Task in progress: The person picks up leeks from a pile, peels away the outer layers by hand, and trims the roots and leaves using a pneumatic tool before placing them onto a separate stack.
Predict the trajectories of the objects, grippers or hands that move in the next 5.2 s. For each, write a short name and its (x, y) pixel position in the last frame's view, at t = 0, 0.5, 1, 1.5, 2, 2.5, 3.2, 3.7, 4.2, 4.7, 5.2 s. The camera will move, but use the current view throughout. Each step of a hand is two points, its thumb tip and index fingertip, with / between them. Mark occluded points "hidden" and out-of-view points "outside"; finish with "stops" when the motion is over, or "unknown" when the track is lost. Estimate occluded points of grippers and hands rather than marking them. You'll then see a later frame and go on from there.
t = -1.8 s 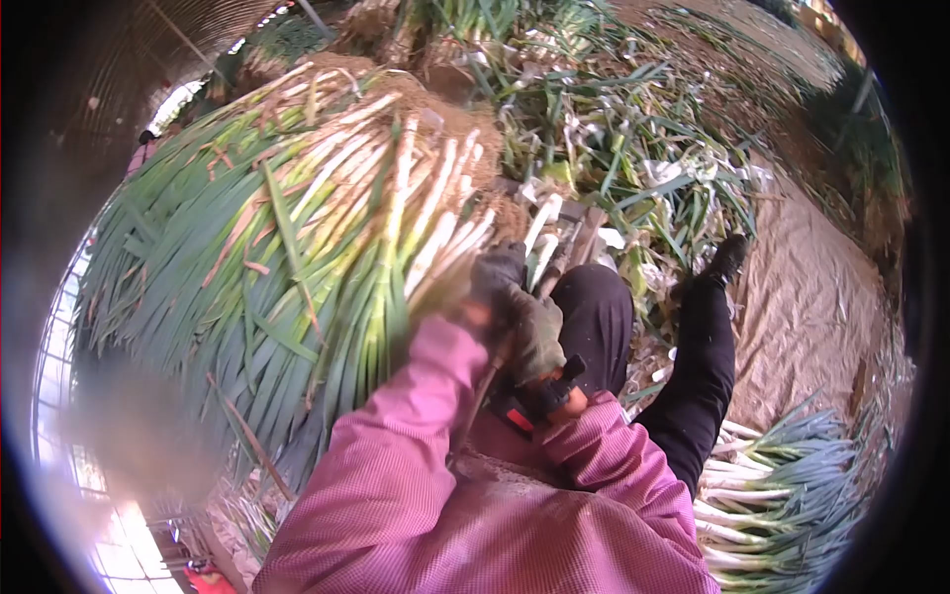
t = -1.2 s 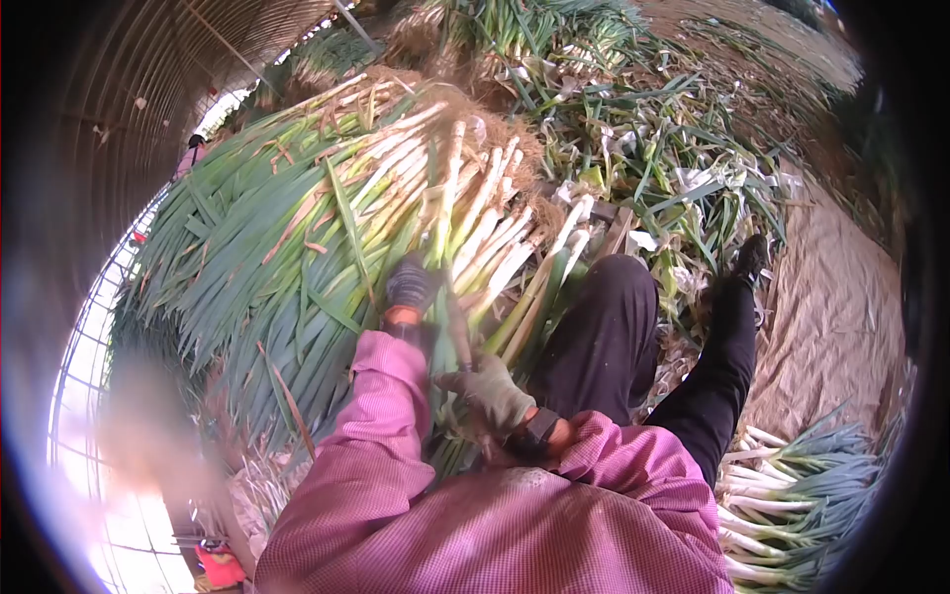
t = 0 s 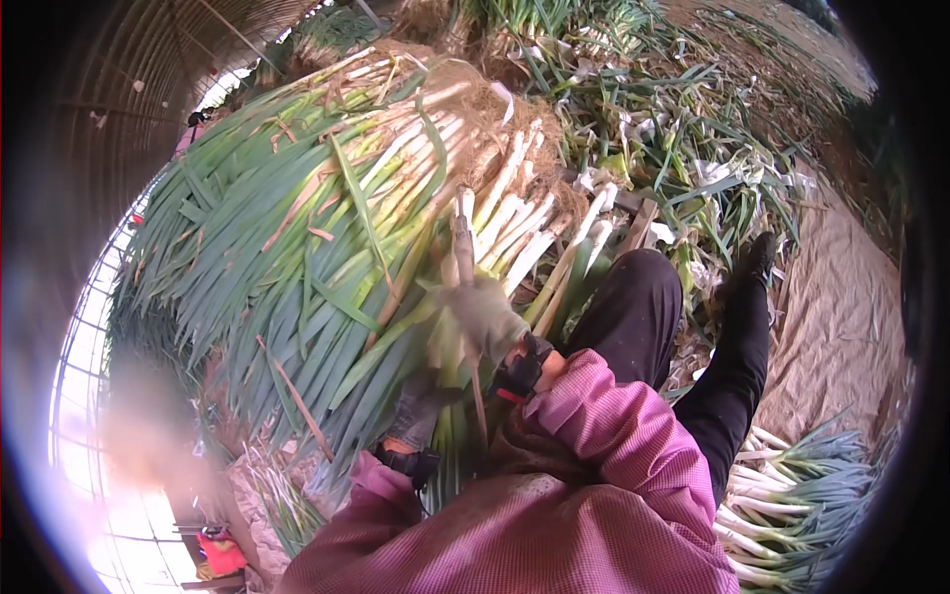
pneumatic peeling tool: (465, 267) (502, 315) (521, 322) (598, 310) (502, 348) (482, 334) (502, 346) (491, 311) (474, 285) (482, 282) (503, 313)
leek: (448, 319) (471, 285) (483, 318) (570, 296) (593, 289) stops
leek: hidden hidden hidden hidden (463, 257) (471, 249) (478, 264) (466, 290) (454, 297) (456, 281) (492, 262)
left hand: (457, 391)/(454, 373) (468, 349)/(461, 337) (480, 408)/(467, 383) (543, 328)/(538, 308) (444, 307)/(423, 289) (457, 267)/(445, 257) (486, 285)/(459, 272) (458, 337)/(446, 326) (436, 352)/(441, 341) (433, 344)/(445, 354) (467, 296)/(473, 300)
right hand: (442, 300)/(452, 303) (476, 358)/(484, 352) (493, 352)/(498, 354) (548, 338)/(553, 322) (481, 382)/(487, 385) (465, 373)/(471, 371) (469, 383)/(475, 383) (465, 343)/(476, 345) (449, 321)/(461, 325) (457, 314)/(467, 317) (466, 352)/(478, 352)

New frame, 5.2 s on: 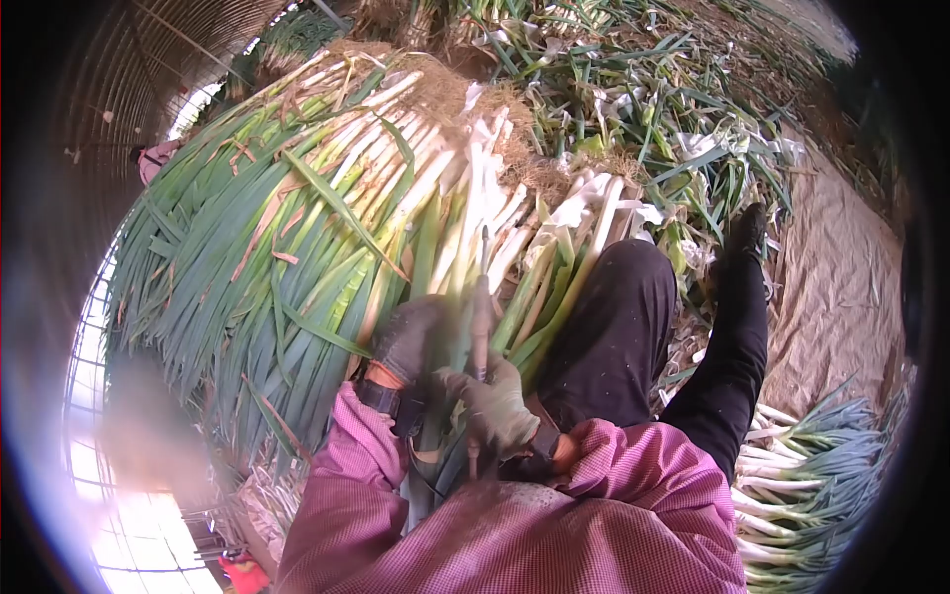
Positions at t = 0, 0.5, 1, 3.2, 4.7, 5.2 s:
pneumatic peeling tool: (481, 327) (491, 331) (517, 359) (494, 389) (524, 389) (501, 400)
leek: (462, 275) (461, 318) (537, 333) (603, 298) stops
leek: hidden hidden hidden hidden (477, 319) (461, 282)
left hand: (441, 310)/(449, 314) (443, 383)/(447, 373) (480, 407)/(484, 388) (437, 329)/(424, 319) (462, 364)/(447, 356) (445, 313)/(435, 289)
right hand: (444, 373)/(459, 370) (457, 370)/(467, 363) (483, 389)/(489, 392) (485, 439)/(474, 432) (495, 428)/(502, 431) (481, 458)/(490, 455)

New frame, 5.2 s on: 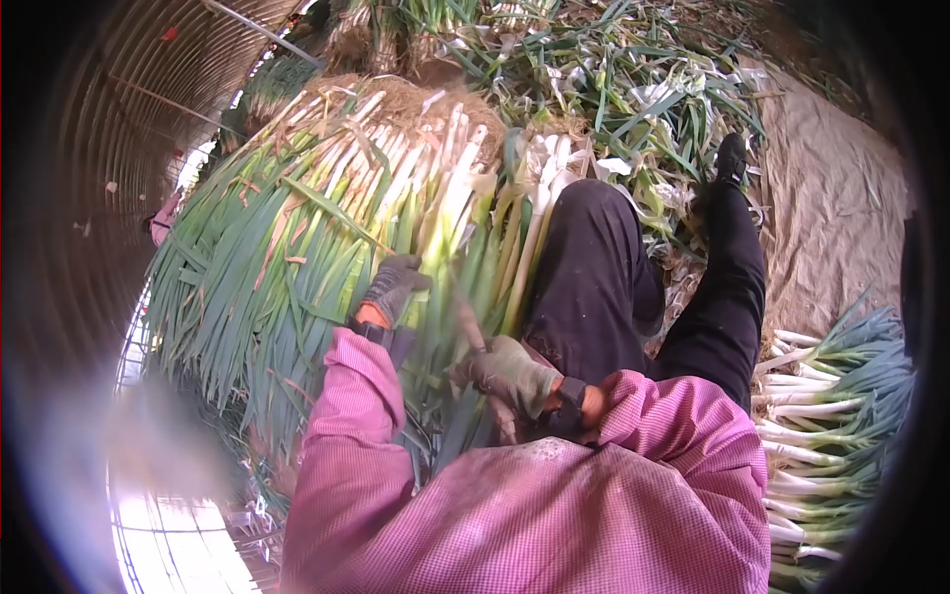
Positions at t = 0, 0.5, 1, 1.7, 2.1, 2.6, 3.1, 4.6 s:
pneumatic peeling tool: (469, 324) (484, 273) (483, 218) (472, 261) (488, 256) (490, 251) (490, 252) (443, 324)
leek: (439, 249) (458, 247) (463, 255) (449, 227) (461, 251) (454, 257) (441, 266) (476, 276)
left hand: (429, 277)/(421, 261) (453, 296)/(440, 289) (459, 307)/(446, 293) (455, 271)/(435, 263) (448, 314)/(437, 298) (446, 331)/(433, 310) (425, 329)/(430, 326) (414, 314)/(400, 301)
right hand: (457, 376)/(471, 379) (458, 303)/(471, 311) (459, 218)/(469, 231) (442, 287)/(455, 294) (464, 275)/(471, 281) (468, 269)/(472, 279) (465, 272)/(471, 282) (432, 360)/(449, 372)

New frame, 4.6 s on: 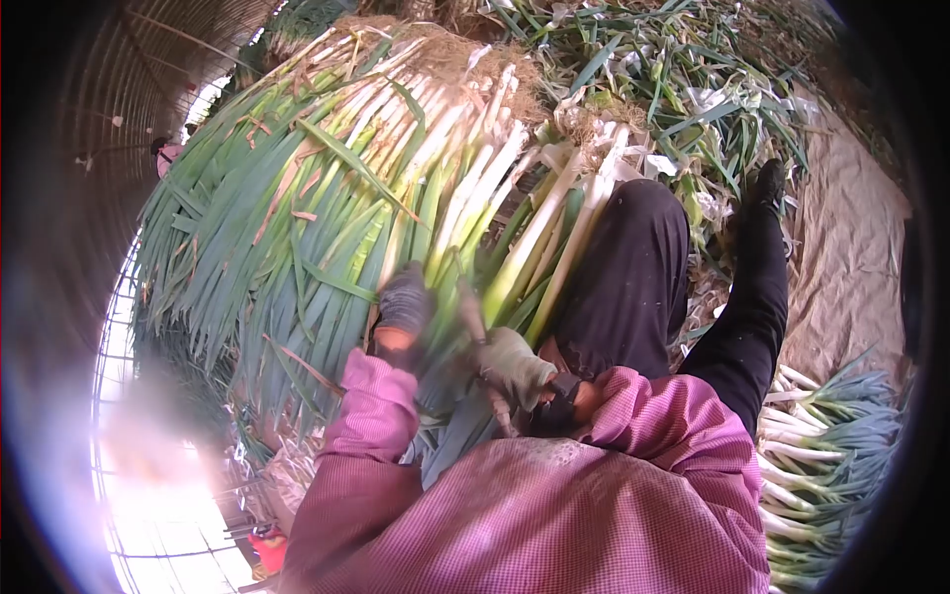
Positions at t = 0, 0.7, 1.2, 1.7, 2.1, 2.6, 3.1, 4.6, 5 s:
pneumatic peeling tool: (473, 318) (478, 317) (481, 311) (487, 297) (544, 254) (522, 262) (522, 272) (488, 308) (479, 309)
leek: (448, 238) (448, 238) (448, 238) (448, 238) (481, 206) (482, 231) (492, 249) (512, 259) (512, 259)
loose green leek leaf: (426, 223) hidden hidden (475, 169) (559, 197) stops
left hand: (432, 292)/(418, 275) (451, 238)/(439, 232) (442, 250)/(426, 249) (463, 106)/(490, 114) (467, 221)/(453, 211) (477, 278)/(460, 258) (472, 305)/(469, 284) (463, 290)/(462, 274) (456, 254)/(450, 252)
right hand: (457, 358)/(473, 373) (465, 367)/(477, 369) (468, 359)/(484, 360) (476, 334)/(487, 340) (512, 283)/(514, 275) (496, 307)/(496, 289) (492, 310)/(502, 308) (467, 347)/(480, 354) (467, 356)/(478, 358)

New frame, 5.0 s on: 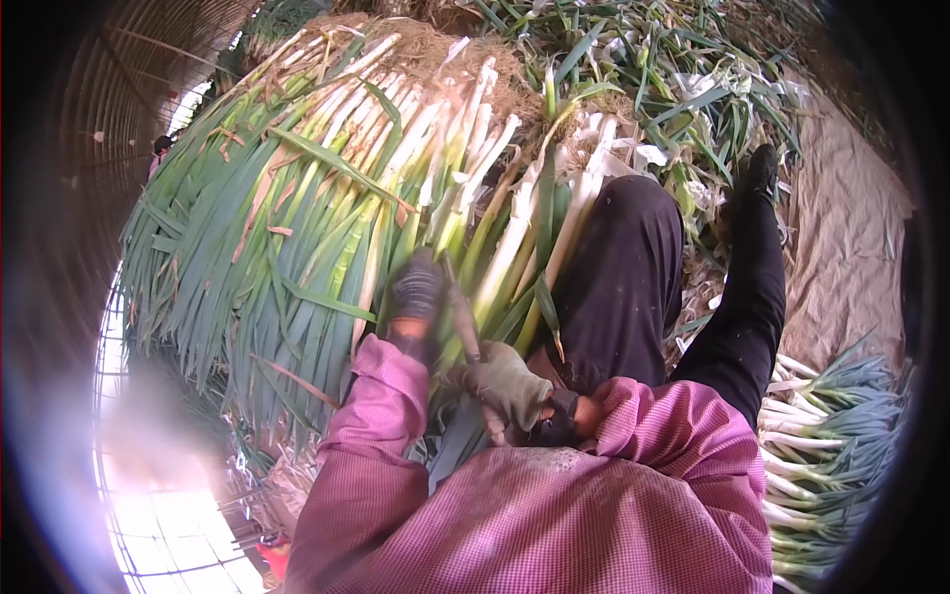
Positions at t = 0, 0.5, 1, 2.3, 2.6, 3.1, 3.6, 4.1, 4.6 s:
pneumatic peeling tool: (465, 324) (469, 313) (481, 287) (472, 271) (471, 264) (469, 210) (463, 258) (465, 246) (472, 205)
left hand: (439, 262)/(433, 260) (440, 284)/(433, 274) (427, 314)/(422, 297) (443, 288)/(434, 278) (455, 304)/(433, 281) (458, 289)/(439, 270) (454, 301)/(434, 286) (417, 286)/(421, 277) (417, 298)/(422, 300)
right hand: (454, 374)/(466, 374) (446, 357)/(465, 364) (451, 320)/(465, 326) (444, 308)/(461, 308) (444, 301)/(456, 298) (441, 237)/(456, 239) (433, 290)/(453, 286) (434, 277)/(454, 275) (442, 230)/(456, 233)

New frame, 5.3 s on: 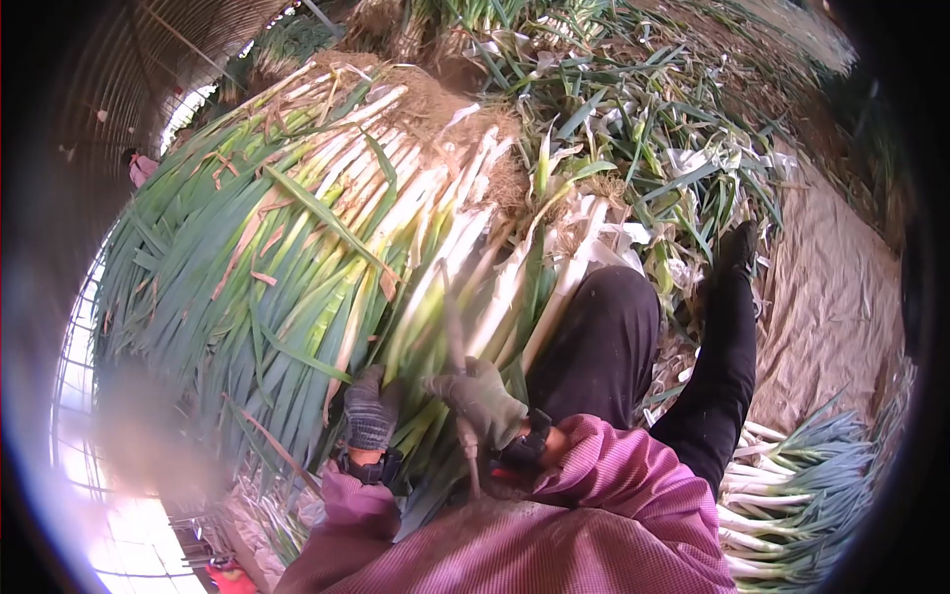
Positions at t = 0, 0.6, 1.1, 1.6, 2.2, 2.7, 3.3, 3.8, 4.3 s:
pneumatic peeling tool: (456, 342) (466, 379) (464, 366) (459, 357) (463, 314) (472, 307) (476, 334) (441, 372) (449, 353)
leek: (417, 315) (425, 318) (431, 309) (428, 328) (430, 326) (439, 316) (450, 326) (475, 350) (475, 350)
leek: hidden hidden hidden hidden (412, 312) (412, 312) (412, 312) (419, 312) (393, 323)
left hand: (393, 380)/(387, 371) (422, 359)/(423, 344) (442, 355)/(441, 342) (426, 392)/(418, 376) (424, 375)/(419, 344) (411, 376)/(422, 368) (435, 378)/(429, 374) (413, 348)/(402, 337) (386, 368)/(370, 353)
right hand: (429, 379)/(443, 386) (438, 413)/(446, 420) (432, 402)/(442, 404) (428, 391)/(440, 398) (430, 332)/(443, 345) (446, 325)/(456, 341) (447, 365)/(452, 371) (418, 409)/(433, 408) (429, 398)/(450, 384)

